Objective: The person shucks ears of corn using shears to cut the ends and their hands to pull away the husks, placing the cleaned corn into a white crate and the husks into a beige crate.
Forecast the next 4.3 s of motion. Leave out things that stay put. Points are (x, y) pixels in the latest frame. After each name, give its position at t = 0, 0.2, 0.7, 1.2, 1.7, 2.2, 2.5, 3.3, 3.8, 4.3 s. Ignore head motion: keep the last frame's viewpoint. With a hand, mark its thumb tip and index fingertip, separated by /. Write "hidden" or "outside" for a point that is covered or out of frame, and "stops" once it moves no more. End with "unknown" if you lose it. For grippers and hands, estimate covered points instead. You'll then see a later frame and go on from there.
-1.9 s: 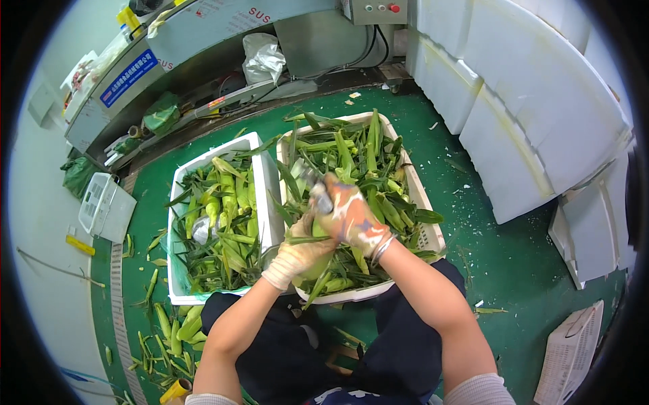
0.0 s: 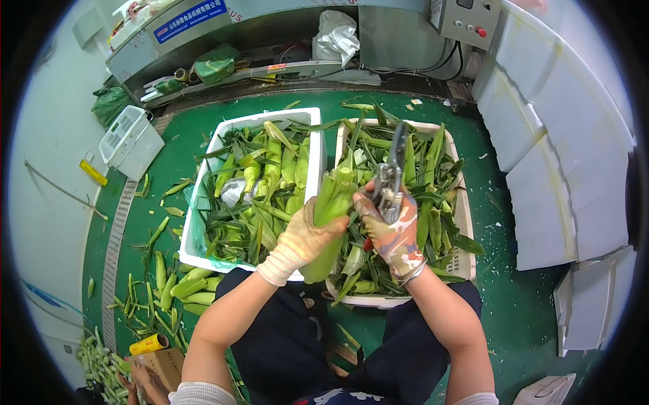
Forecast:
red-handled pruning shears: (389, 187) (392, 199) (444, 191) (331, 188) (359, 188) (336, 204) (371, 173) (406, 227) (400, 227) (421, 209)
ear of corn in green husk: (328, 225) (342, 224) (235, 210) (319, 256) (347, 261) (333, 253) (320, 244) hidden hidden hidden
ear of corn in green husk: (251, 174) (251, 174) (251, 174) (251, 174) (251, 174) (251, 174) (251, 174) (251, 174) (272, 147) (391, 199)
left hand: (348, 224)/(338, 198) (357, 217)/(340, 203) (200, 187)/(237, 178) (322, 218)/(326, 203) (350, 227)/(350, 211) (326, 198)/(333, 197) (320, 194)/(322, 194) (240, 183)/(236, 185) (272, 169)/(277, 166) (377, 209)/(367, 174)
right hand: (356, 197)/(368, 191) (378, 200)/(393, 184) (440, 198)/(455, 186) (332, 208)/(347, 178) (355, 213)/(377, 182) (331, 223)/(354, 200) (350, 178)/(375, 180) (390, 236)/(403, 227) (377, 239)/(396, 226) (398, 219)/(391, 197)

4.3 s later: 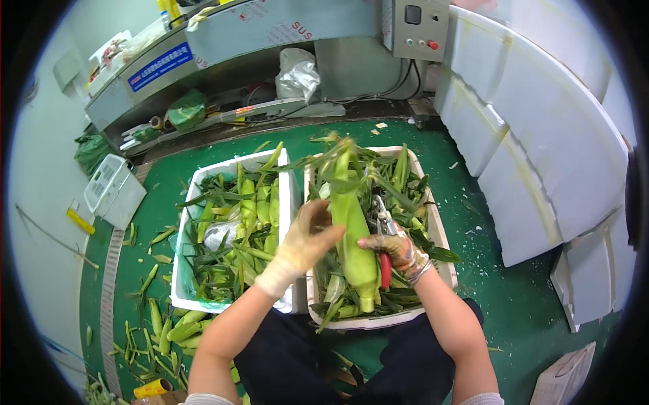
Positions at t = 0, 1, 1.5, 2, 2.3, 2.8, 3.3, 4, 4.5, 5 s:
red-handled pruning shears: (384, 233) (374, 253) (357, 270) (372, 263) (379, 258) (366, 281) (356, 300) (358, 280) (334, 266) (361, 252)
ear of corn in green husk: (352, 228) (300, 224) (338, 237) (313, 275) (318, 259) (266, 248) hidden hidden hidden hidden
ear of corn in green husk: (247, 202) (247, 202) (247, 202) (247, 202) (247, 202) (247, 202) (247, 202) (229, 196) (275, 196) (316, 209)
left hand: (341, 239)/(329, 207) (264, 178)/(271, 190) (346, 229)/(327, 216) (333, 276)/(329, 242) (323, 245)/(340, 243) (267, 220)/(268, 218) (160, 281)/(157, 281) (230, 202)/(230, 199) (236, 180)/(252, 177) (290, 193)/(292, 199)
right hand: (362, 245)/(355, 226) (353, 260)/(361, 257) (336, 280)/(357, 257) (357, 285)/(359, 267) (362, 271)/(370, 269) (352, 300)/(373, 276) (347, 314)/(347, 298) (348, 298)/(363, 277) (317, 284)/(351, 247) (352, 257)/(364, 253)

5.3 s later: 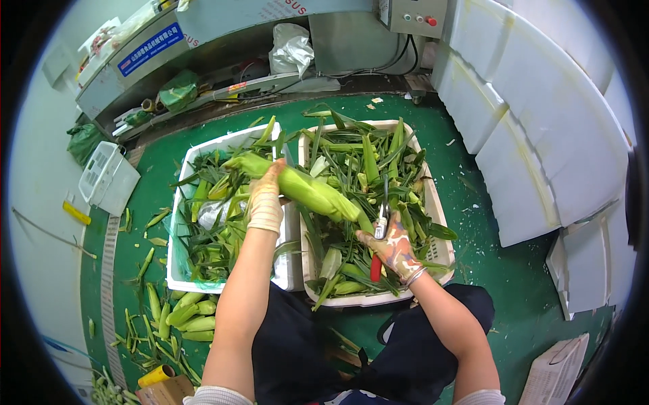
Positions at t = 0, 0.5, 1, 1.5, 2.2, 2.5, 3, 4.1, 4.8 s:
red-handled pruning shears: (380, 227) (384, 215) (378, 230) (374, 243) (387, 222) (363, 244) (362, 238) (363, 264) (323, 248)
ear of corn in green husk: (304, 188) (296, 207) (304, 207) (327, 177) (306, 225) (313, 248) (207, 232) hidden hidden
ear of corn in green husk: hidden hidden hidden hidden hidden hidden hidden (204, 194) (265, 170)
left hand: (279, 159)/(278, 167) (276, 159)/(288, 163) (286, 154)/(303, 164) (329, 202)/(312, 171) (309, 224)/(320, 204) (312, 209)/(337, 225) (188, 198)/(198, 200) (207, 198)/(200, 196) (230, 154)/(235, 152)
right hand: (360, 235)/(382, 224) (359, 233)/(369, 218) (352, 246)/(371, 224) (364, 262)/(386, 239) (365, 245)/(371, 238) (342, 266)/(347, 240) (338, 253)/(356, 238) (347, 277)/(363, 265) (302, 263)/(333, 232)

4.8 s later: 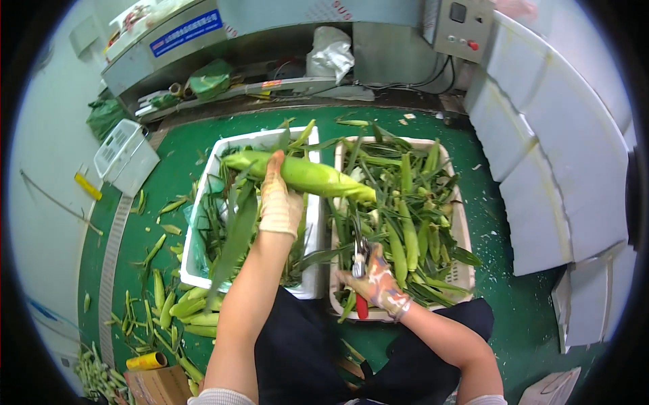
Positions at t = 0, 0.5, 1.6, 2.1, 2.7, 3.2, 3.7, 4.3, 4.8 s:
red-handled pruning shears: (360, 263) (386, 249) (427, 240) (422, 256) (418, 261) (430, 260) (444, 207) (393, 221) (426, 200)
ear of corn in green husk: (307, 176) (341, 192) (337, 219) (394, 221) (379, 236) (362, 256) (373, 290) (338, 296) (181, 345)
left hand: (278, 155)/(280, 152) (323, 172)/(324, 173) (312, 163)/(317, 165) (372, 188)/(388, 193) (374, 260)/(367, 224) (362, 231)/(390, 238) (383, 253)/(399, 288) (360, 250)/(381, 265) (164, 341)/(165, 336)
right hand: (338, 276)/(370, 248) (371, 259)/(387, 247) (414, 252)/(439, 232) (397, 277)/(395, 264) (400, 282)/(406, 257) (408, 277)/(416, 266) (426, 209)/(427, 205) (375, 230)/(387, 222) (416, 216)/(434, 196)

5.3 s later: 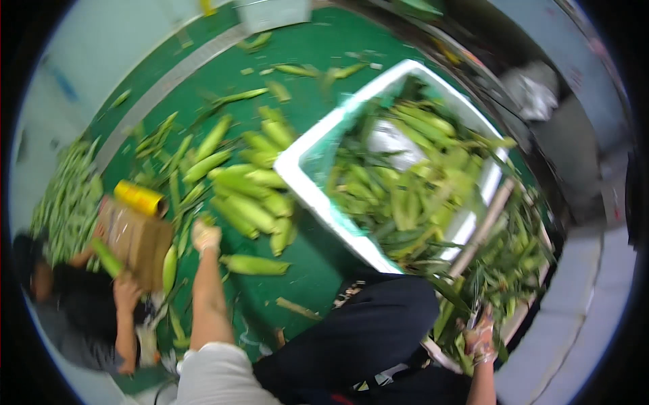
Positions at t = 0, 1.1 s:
red-handled pruning shears: (475, 316) (419, 323)
left hand: (211, 230)/(207, 224) (394, 201)/(385, 196)
right hand: (457, 327)/(488, 302) (420, 324)/(429, 306)

